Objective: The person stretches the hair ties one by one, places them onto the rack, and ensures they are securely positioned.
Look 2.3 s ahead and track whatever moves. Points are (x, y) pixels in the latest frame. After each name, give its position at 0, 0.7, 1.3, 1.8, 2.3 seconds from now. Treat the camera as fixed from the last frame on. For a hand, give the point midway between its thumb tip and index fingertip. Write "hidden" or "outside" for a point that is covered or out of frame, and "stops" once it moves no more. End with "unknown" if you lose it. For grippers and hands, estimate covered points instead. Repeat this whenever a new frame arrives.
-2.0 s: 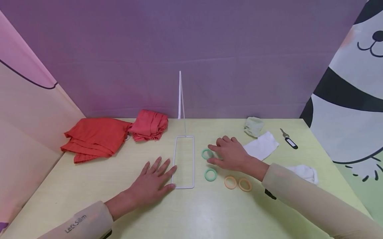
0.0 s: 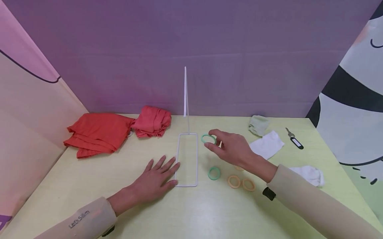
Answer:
green hair tie: (208, 139) (206, 137) (191, 117) (188, 105) (188, 88)
right hand: (202, 141) (199, 139) (185, 119) (183, 106) (183, 90)

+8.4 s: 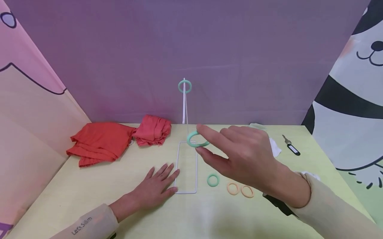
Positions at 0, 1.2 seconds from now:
green hair tie: (198, 139) (188, 96)
right hand: (192, 139) (182, 97)

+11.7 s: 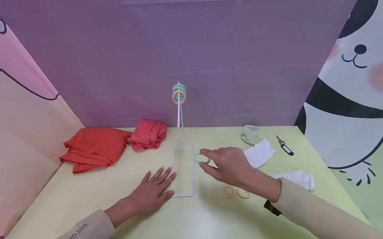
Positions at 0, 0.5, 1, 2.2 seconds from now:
green hair tie: (202, 159) (182, 132) (176, 119) (180, 99)
right hand: (196, 158) (177, 132) (174, 118) (178, 100)

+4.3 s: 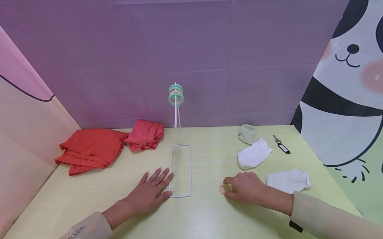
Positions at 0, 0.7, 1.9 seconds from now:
orange hair tie: (225, 189) (202, 152) (176, 107)
right hand: (219, 187) (197, 151) (175, 109)

